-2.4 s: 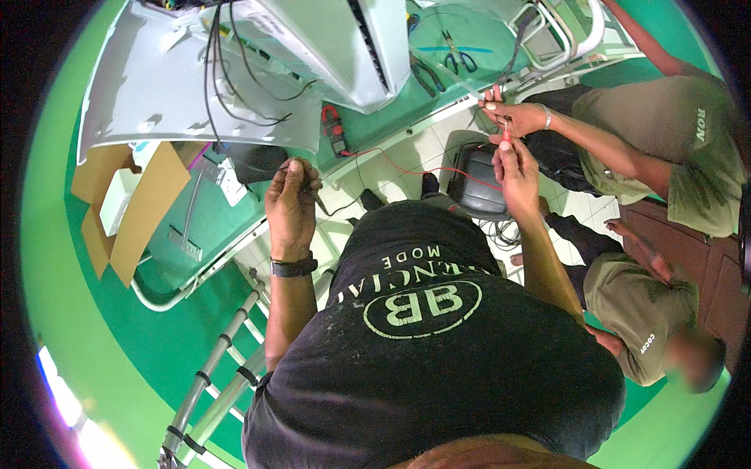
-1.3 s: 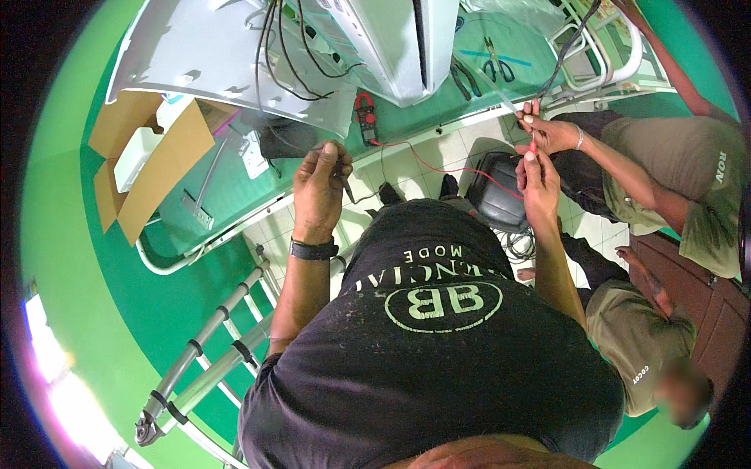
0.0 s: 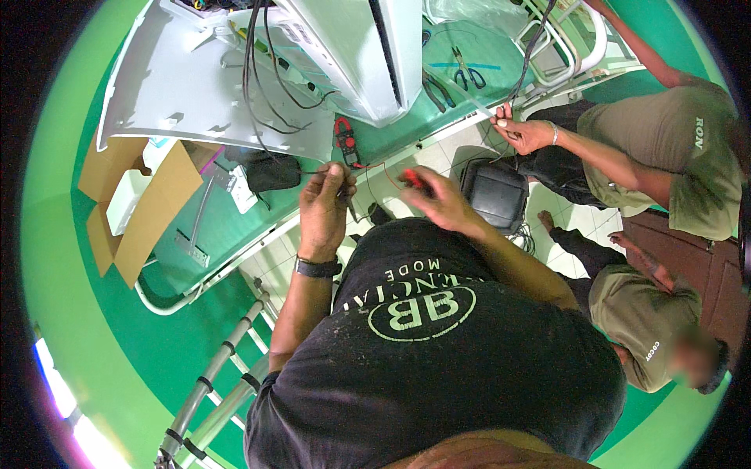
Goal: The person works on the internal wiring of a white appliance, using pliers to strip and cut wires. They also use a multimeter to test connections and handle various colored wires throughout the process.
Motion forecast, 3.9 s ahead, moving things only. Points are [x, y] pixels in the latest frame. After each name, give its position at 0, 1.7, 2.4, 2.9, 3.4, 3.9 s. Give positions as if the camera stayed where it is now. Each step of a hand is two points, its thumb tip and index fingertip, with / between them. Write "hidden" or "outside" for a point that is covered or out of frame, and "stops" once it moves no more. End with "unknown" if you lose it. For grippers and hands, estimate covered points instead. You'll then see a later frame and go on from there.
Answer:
red test probe with lead: [412, 178] [570, 125] [571, 133] [424, 182] hidden hidden
black test probe with lead: [351, 206] [352, 198] [346, 205] [330, 205] hidden hidden
black appliance wires: [251, 88] [266, 84] [254, 84] [254, 92] [242, 102] [259, 106]
left hand: [334, 168]/[341, 165] [341, 164]/[347, 164] [336, 168]/[342, 169] [320, 172]/[327, 172] [327, 178]/[333, 180] [292, 211]/[309, 207]
right hand: [405, 194]/[404, 176] [556, 107]/[554, 113] [559, 115]/[560, 116] [425, 184]/[415, 184] [411, 126]/[419, 114] [429, 105]/[435, 88]

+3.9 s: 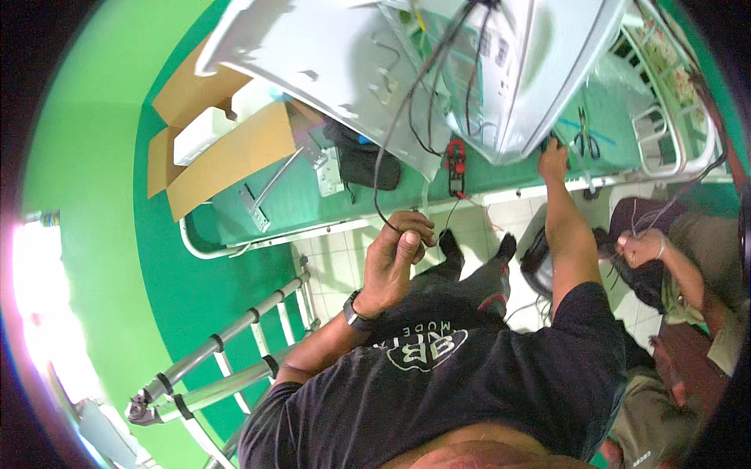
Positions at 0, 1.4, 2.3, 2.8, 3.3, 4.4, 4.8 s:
grey and blue pliers: [548, 142] [441, 410] [426, 369] [437, 350] [437, 340] [429, 326] [433, 316]
black test probe with lead: hidden [450, 307] [440, 298] [442, 293] [441, 289] [435, 285] [436, 283]
black appliance wires: [405, 106] [448, 152] [437, 137] [436, 134] [428, 127] [418, 122] [416, 118]
left hand: [409, 234]/[424, 234] [456, 281]/[477, 242] [442, 255]/[472, 226] [443, 248]/[472, 220] [441, 242]/[471, 214] [428, 232]/[457, 204] [429, 226]/[457, 201]
right hand: [538, 156]/[548, 141] [505, 337]/[509, 312] [491, 326]/[494, 306] [500, 317]/[496, 305] [501, 314]/[493, 301] [498, 302]/[491, 287] [502, 298]/[494, 286]

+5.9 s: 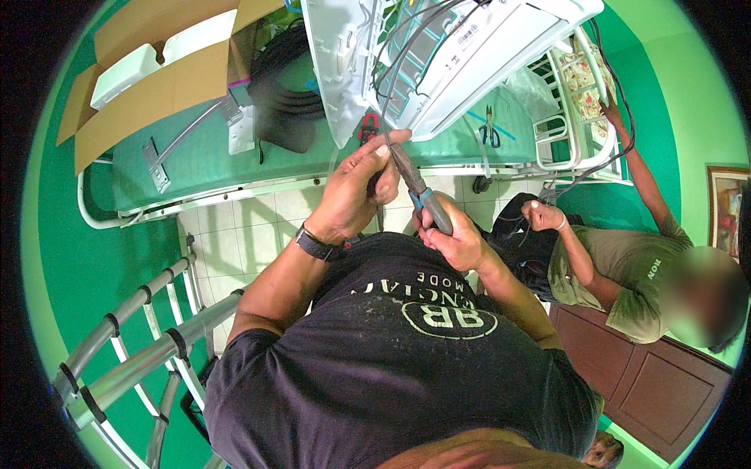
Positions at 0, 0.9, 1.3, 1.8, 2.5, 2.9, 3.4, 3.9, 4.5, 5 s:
grey and blue pliers: [421, 193] [421, 188] [418, 187] [420, 188] [420, 191] [419, 193] [448, 180] [445, 152] [459, 197] [488, 265]
black test probe with lead: [379, 208] [376, 208] [377, 207] [379, 208] [378, 216] [377, 218] [385, 228] [390, 242] [352, 183] hidden
black appliance wires: [397, 59] [397, 58] [394, 59] [397, 59] [396, 62] [395, 64] [403, 66] [417, 73] [418, 33] [418, 33]
left hand: [384, 146]/[406, 134] [379, 145]/[403, 132] [379, 144]/[401, 130] [382, 144]/[403, 131] [377, 148]/[401, 131] [378, 152]/[402, 135] [384, 157]/[405, 156] [393, 166]/[405, 180] [347, 150]/[365, 153] [516, 202]/[523, 197]
right hand: [429, 236]/[427, 223] [427, 231]/[419, 214] [427, 231]/[419, 216] [428, 233]/[423, 220] [428, 238]/[418, 221] [430, 235]/[425, 224] [442, 226]/[438, 214] [419, 193]/[417, 174] [441, 227]/[443, 215] [464, 281]/[468, 272]

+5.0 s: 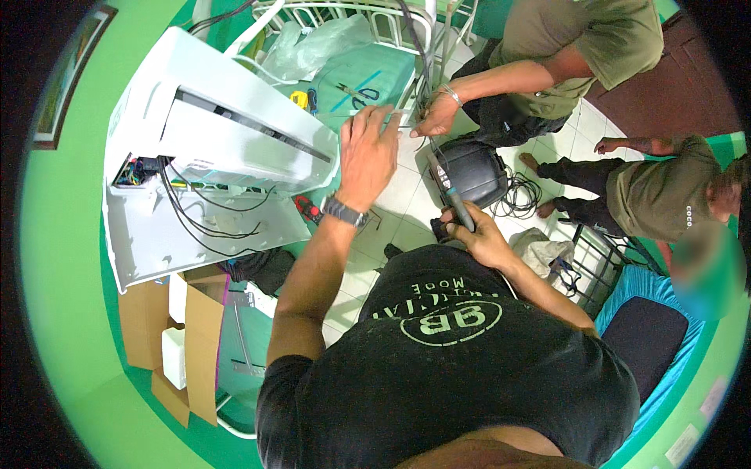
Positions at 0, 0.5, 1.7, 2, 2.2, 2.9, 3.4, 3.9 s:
grey and blue pliers: [452, 196] [452, 213] [453, 219] [452, 216] stops
left hand: [393, 140]/[394, 128] [429, 179]/[440, 172] [443, 183]/[447, 176] [442, 179]/[448, 172] [443, 181]/[448, 174] [444, 186]/[447, 178] [440, 179]/[446, 173] [437, 179]/[442, 174]
right hand: [449, 230]/[445, 219] [439, 245]/[439, 233] [441, 256]/[442, 243] [441, 254]/[440, 240] [442, 256]/[442, 241] [448, 259]/[448, 244] [449, 256]/[446, 241] [448, 253]/[447, 238]

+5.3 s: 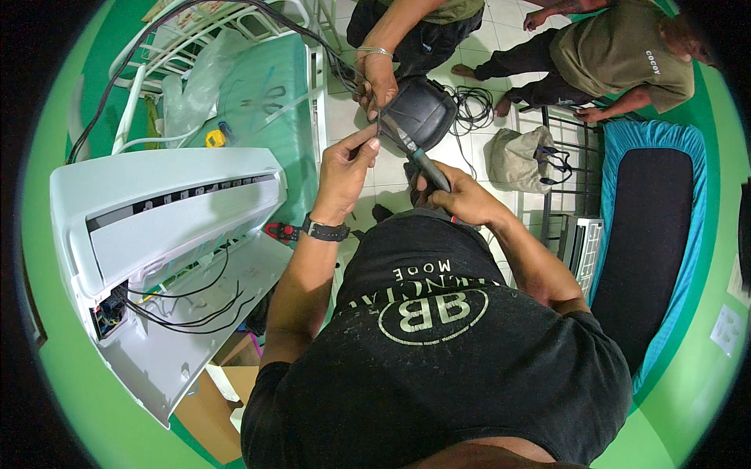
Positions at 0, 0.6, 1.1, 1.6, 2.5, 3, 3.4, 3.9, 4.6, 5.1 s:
grey and blue pliers: [418, 155] [417, 161] [416, 162] [417, 159] [306, 144] [280, 142] [282, 136] [274, 147] stops
black appliance wires: [177, 325] [177, 325] [177, 325] [177, 325] [177, 325] [177, 325] [177, 325] [157, 322] [184, 340] [168, 317]
left hand: [379, 141]/[379, 130] [378, 142]/[379, 132] [377, 142]/[378, 133] [371, 143]/[375, 135] [331, 136]/[356, 134] [305, 298]/[312, 290] [264, 293]/[282, 259] [207, 339]/[193, 323] [204, 364]/[192, 342] [184, 335]/[180, 315]
right hand: [431, 201]/[421, 187] [434, 205]/[423, 188] [435, 204]/[424, 187] [436, 197]/[428, 185] [350, 164]/[344, 155] [296, 152]/[283, 136] [296, 147]/[279, 128] [280, 188]/[271, 191] [172, 286]/[157, 302] [173, 281]/[139, 294]

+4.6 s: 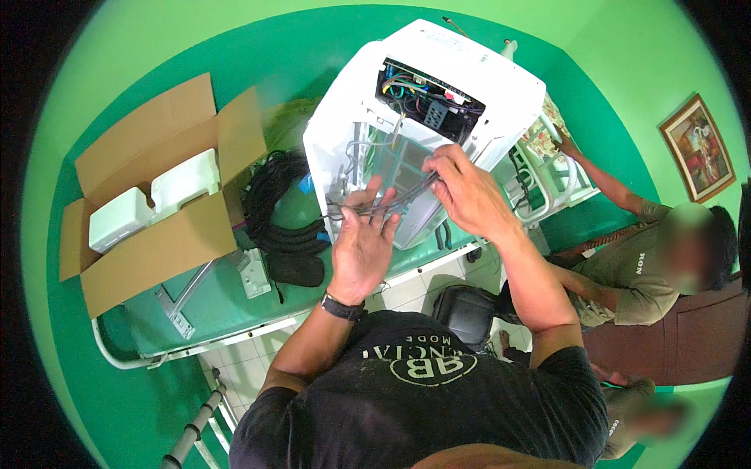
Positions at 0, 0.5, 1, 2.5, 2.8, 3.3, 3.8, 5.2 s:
red and black clamp meter: [373, 252] [373, 252] [373, 252] [373, 252] [373, 252] [373, 252] [373, 252] [502, 297]
black appliance wires: [402, 197] [423, 180] [422, 183] [431, 201] [415, 194] [404, 196] [409, 196] [348, 132]
black zip pouch: [296, 269] [296, 269] [296, 269] [296, 269] [296, 269] hidden hidden [425, 318]
left hand: [344, 207]/[365, 193] [382, 187]/[400, 186] [384, 191]/[400, 190] [455, 255]/[460, 247] [430, 255]/[441, 244] [427, 258]/[442, 246] [436, 267]/[419, 224] [427, 308]/[432, 278]
right hand: [439, 187]/[429, 166] [451, 193]/[457, 158] [447, 176]/[446, 152] [471, 247]/[474, 253] [466, 253]/[438, 258] [425, 238]/[436, 226] [377, 265]/[391, 258] [495, 291]/[493, 292]

